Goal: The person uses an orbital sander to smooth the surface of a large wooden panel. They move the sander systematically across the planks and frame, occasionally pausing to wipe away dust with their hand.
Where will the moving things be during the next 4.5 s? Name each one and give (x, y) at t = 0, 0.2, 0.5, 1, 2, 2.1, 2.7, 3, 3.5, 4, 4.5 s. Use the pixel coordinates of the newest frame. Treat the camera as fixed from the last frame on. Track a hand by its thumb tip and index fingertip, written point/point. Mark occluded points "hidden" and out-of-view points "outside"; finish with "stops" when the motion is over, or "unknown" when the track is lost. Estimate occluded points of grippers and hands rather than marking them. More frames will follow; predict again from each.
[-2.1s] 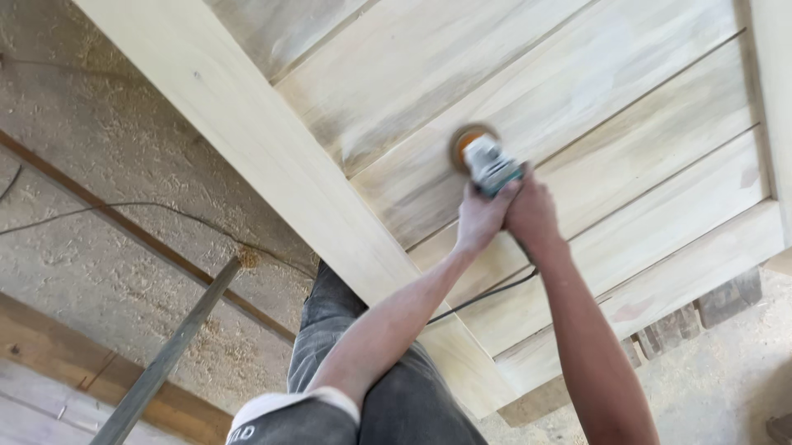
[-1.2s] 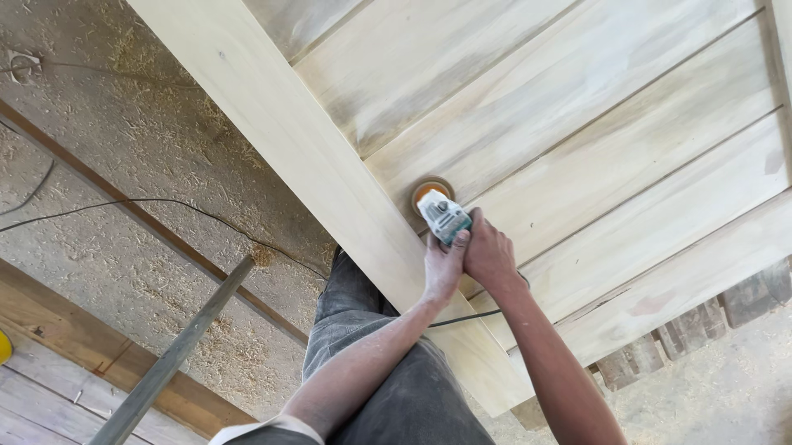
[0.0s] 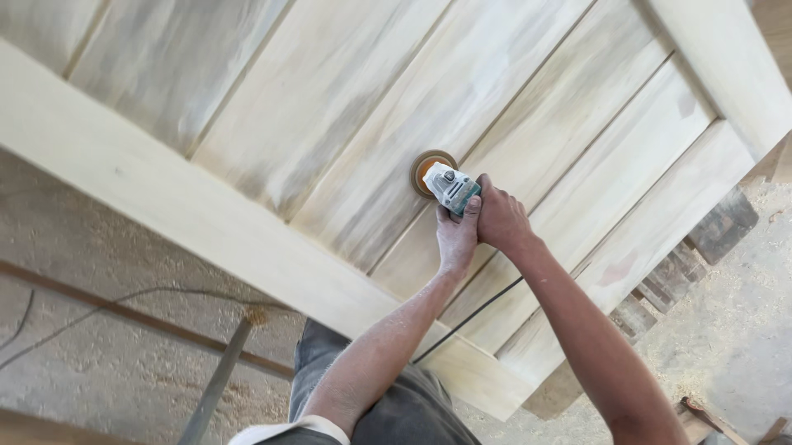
teal and silver corded disc sander: (455, 192) (484, 151) (538, 83) (474, 175) (524, 121) (490, 162) (466, 215) (503, 172) (429, 256) (478, 199) (416, 228)
left hand: (475, 200)/(455, 195) (510, 156)/(483, 161) (562, 87)/(518, 105) (498, 187)/(468, 187) (548, 129)/(505, 142) (512, 172)/(481, 174) (486, 225)/(464, 214) (527, 179)/(495, 181) (454, 259)/(436, 243) (504, 208)/(479, 204) (440, 235)/(428, 225)
right hand: (457, 213)/(480, 191) (486, 173)/(510, 150) (531, 106)/(552, 86) (479, 199)/(499, 181) (523, 143)/(541, 122) (502, 179)/(518, 153) (472, 231)/(491, 217) (504, 191)/(526, 178) (448, 262)/(459, 247) (482, 221)/(506, 202) (440, 238)/(447, 216)

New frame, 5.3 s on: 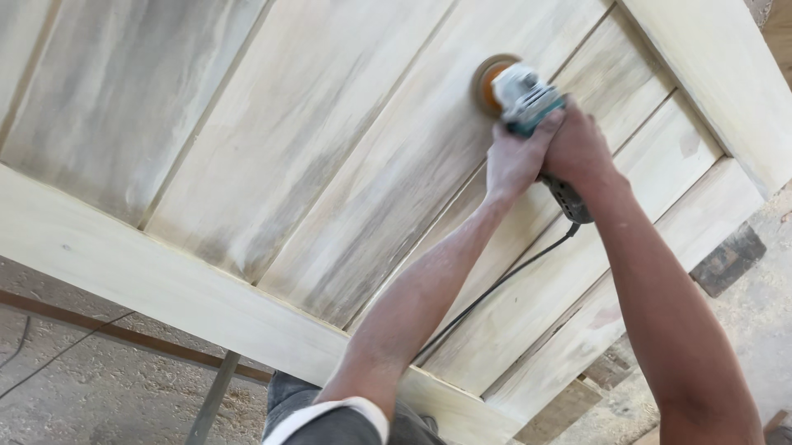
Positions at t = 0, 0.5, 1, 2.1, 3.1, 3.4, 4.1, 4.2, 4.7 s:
teal and silver corded disc sander: (531, 108) (363, 266) (497, 187) (431, 199) (344, 244) (444, 157) (388, 206) (355, 244) (470, 85)
left hand: (556, 114)/(513, 127) (387, 271)/(382, 254) (522, 198)/(491, 189) (451, 210)/(443, 195) (363, 247)/(372, 229) (462, 167)/(452, 154) (411, 219)/(406, 201) (377, 246)/(378, 226) (494, 85)/(472, 89)
right hand: (522, 142)/(552, 113) (396, 270)/(401, 245) (508, 204)/(524, 185) (446, 224)/(461, 186) (374, 247)/(380, 221) (454, 182)/(471, 150) (411, 225)/(421, 192) (384, 245)/(391, 220) (486, 114)/(505, 82)

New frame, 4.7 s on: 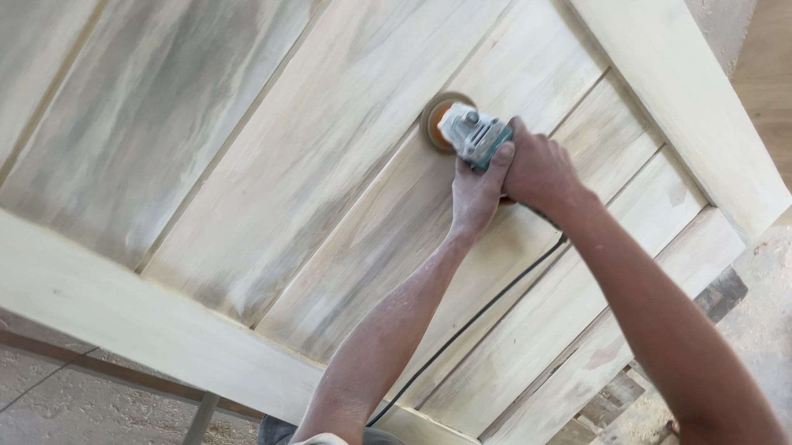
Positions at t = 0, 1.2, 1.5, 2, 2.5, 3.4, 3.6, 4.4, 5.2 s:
teal and silver corded disc sander: (481, 141) (451, 168) (516, 94) (383, 251) (417, 415) outside outside outside outside
left hand: (508, 147)/(481, 142) (475, 178)/(457, 167) (548, 97)/(518, 106) (398, 271)/(399, 252) (425, 426)/(417, 400) outside outside outside outside
right hand: (495, 169)/(514, 140) (468, 198)/(484, 167) (520, 122)/(538, 100) (405, 271)/(420, 247) (427, 444)/(440, 423) outside outside outside outside

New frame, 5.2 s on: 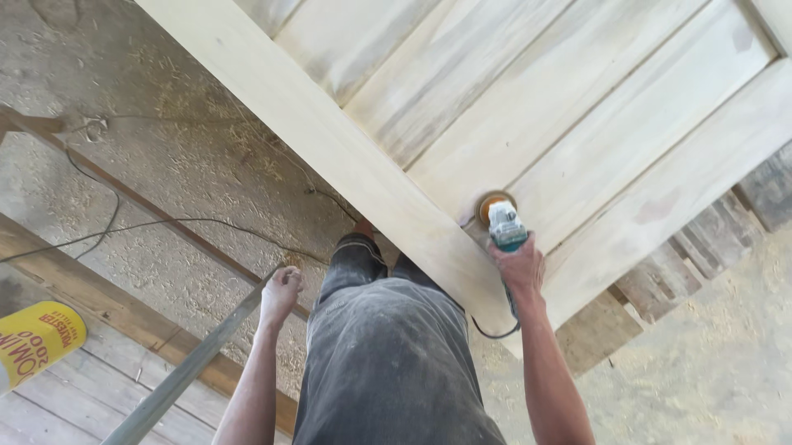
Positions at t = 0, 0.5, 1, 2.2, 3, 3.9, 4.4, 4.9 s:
teal and silver corded disc sander: (507, 232) (506, 220) (485, 223) (477, 218) (448, 190) (523, 188) (514, 200) (492, 203)
left hand: (298, 268)/(296, 264) (326, 282)/(325, 281) (388, 264)/(384, 255) (489, 229)/(470, 237) (461, 202)/(445, 209) (537, 199)/(508, 201) (531, 209)/(507, 211) (514, 199)/(497, 196)
right hand: (487, 237)/(515, 233) (486, 231)/(516, 226) (471, 237)/(498, 227) (465, 234)/(493, 222) (449, 204)/(468, 199) (523, 200)/(545, 184) (515, 214)/(536, 201) (511, 203)/(521, 186)

